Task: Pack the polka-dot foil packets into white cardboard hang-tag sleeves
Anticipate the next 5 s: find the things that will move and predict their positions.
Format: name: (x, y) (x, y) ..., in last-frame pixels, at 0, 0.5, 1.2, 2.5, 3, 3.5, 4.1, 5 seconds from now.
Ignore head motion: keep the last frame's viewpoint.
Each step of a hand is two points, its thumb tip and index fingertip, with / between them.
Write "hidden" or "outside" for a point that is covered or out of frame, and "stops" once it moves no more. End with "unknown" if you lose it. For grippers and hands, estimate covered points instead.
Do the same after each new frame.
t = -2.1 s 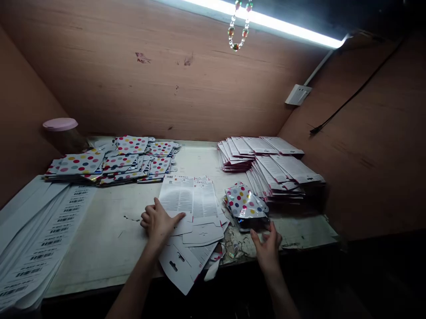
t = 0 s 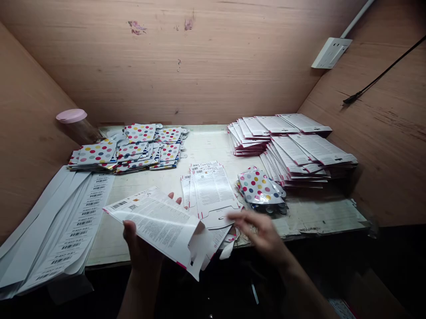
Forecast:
white cardboard hang-tag sleeve: (162, 229) (178, 234) (173, 224) (186, 234) (203, 209) (203, 211) (204, 212) (202, 206)
polka-dot foil packet: (260, 185) (259, 185) (220, 271) hidden hidden hidden hidden hidden
left hand: (134, 220)/(161, 193) (139, 213)/(172, 192) (134, 210)/(165, 189) (170, 212)/(194, 202) (207, 232)/(204, 212) (210, 255)/(210, 225) (205, 251)/(207, 240) (196, 226)/(188, 237)
right hand: (231, 224)/(226, 209) (253, 201)/(250, 185) (251, 299)/(227, 276) unknown

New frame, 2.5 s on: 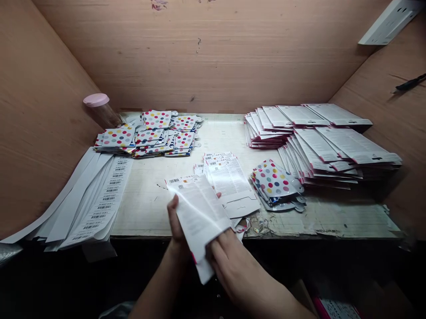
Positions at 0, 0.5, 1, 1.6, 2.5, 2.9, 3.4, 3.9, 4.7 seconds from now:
white cardboard hang-tag sleeve: (198, 219) (216, 198) (216, 201) (217, 201) (213, 195) (292, 115) (307, 113) stops
white cardboard hang-tag sleeve: hidden hidden hidden hidden hidden (229, 186) (222, 187) (213, 180) (197, 222)
left hand: (185, 197)/(207, 190) (218, 220)/(216, 201) (220, 242)/(221, 214) (215, 237)/(218, 227) (208, 213)/(199, 222) (215, 200)/(197, 187) (210, 186)/(199, 178) (196, 185)/(192, 182) unknown

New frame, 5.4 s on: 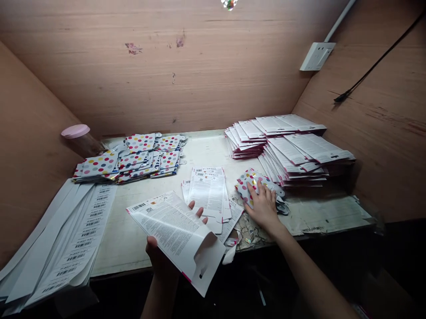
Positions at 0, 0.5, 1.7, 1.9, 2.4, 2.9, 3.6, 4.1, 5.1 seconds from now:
white cardboard hang-tag sleeve: (176, 236) (173, 227) (197, 237) (206, 221) (202, 218) (201, 218) (201, 218) (204, 220) (197, 213)
polka-dot foil packet: (256, 186) (221, 254) hidden hidden hidden hidden hidden hidden hidden
left hand: (151, 236)/(178, 201) (148, 222)/(179, 196) (178, 227)/(203, 210) (196, 217)/(191, 205) (209, 265)/(209, 235) (209, 263)/(202, 228) (210, 264)/(202, 228) (209, 261)/(202, 229) (189, 231)/(196, 231)
right hand: (246, 200)/(248, 183) (245, 267)/(221, 246) (207, 272)/(197, 246) (231, 257)/(224, 258) (221, 230)/(217, 232) (218, 231)/(216, 233) (218, 236)/(216, 236) (218, 265)/(217, 271) (219, 224)/(210, 211)

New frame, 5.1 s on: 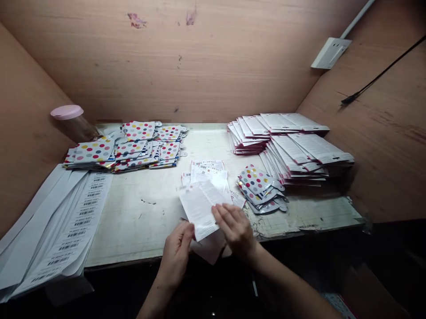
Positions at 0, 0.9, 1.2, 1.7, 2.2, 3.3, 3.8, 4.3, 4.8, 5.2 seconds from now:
white cardboard hang-tag sleeve: (202, 206) (299, 121) stops
white cardboard hang-tag sleeve: hidden (208, 187) (193, 195) (198, 223) (214, 238) (180, 215) (208, 235) (204, 207) (204, 211) (205, 212)
polka-dot foil packet: (256, 180) (256, 180) (256, 180) (256, 180) (256, 180) (224, 235) hidden hidden hidden hidden
left hand: (192, 224)/(198, 225) (197, 210)/(190, 203) (194, 221)/(183, 215) (209, 265)/(212, 236) (186, 263)/(213, 209) (162, 222)/(190, 192) (181, 239)/(213, 205) (203, 223)/(198, 205) (206, 254)/(208, 226) (206, 255)/(205, 224)
right hand: (222, 219)/(214, 206) (219, 216)/(212, 213) (219, 222)/(214, 217) (229, 224)/(218, 220) unknown

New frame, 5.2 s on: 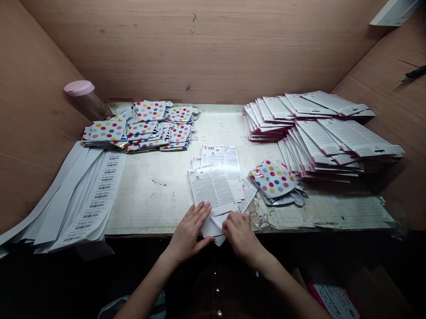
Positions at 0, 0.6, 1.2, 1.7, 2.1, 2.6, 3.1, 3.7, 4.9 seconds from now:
white cardboard hang-tag sleeve: (214, 198) (217, 186) (217, 184) (210, 188) (209, 191) (329, 103) (343, 97) stops
white cardboard hang-tag sleeve: hidden hidden hidden hidden hidden (215, 176) (215, 173) (212, 177) (177, 206)
left hand: (213, 237)/(214, 209) (205, 215)/(201, 211) (199, 203)/(192, 212) (198, 209)/(190, 206) (198, 205)/(192, 208) (208, 192)/(192, 182) (197, 190)/(194, 190) (200, 208)/(193, 196) unknown
right hand: (226, 229)/(225, 234) (225, 208)/(225, 209) (218, 216)/(219, 204) (203, 222)/(206, 201) (204, 218)/(203, 198) (330, 119)/(338, 100) (225, 203)/(217, 200) (226, 199)/(218, 197) (246, 220)/(231, 212)

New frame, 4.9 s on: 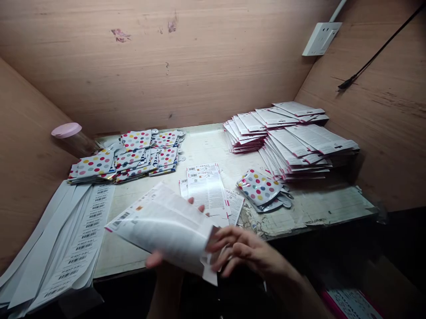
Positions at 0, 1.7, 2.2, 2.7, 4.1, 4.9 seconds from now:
white cardboard hang-tag sleeve: (165, 230) (179, 230) (216, 241) (210, 223) (202, 217) (207, 220)
polka-dot foil packet: (259, 185) (216, 265) hidden hidden hidden hidden
right hand: (232, 232)/(219, 227) (222, 275)/(208, 250) unknown

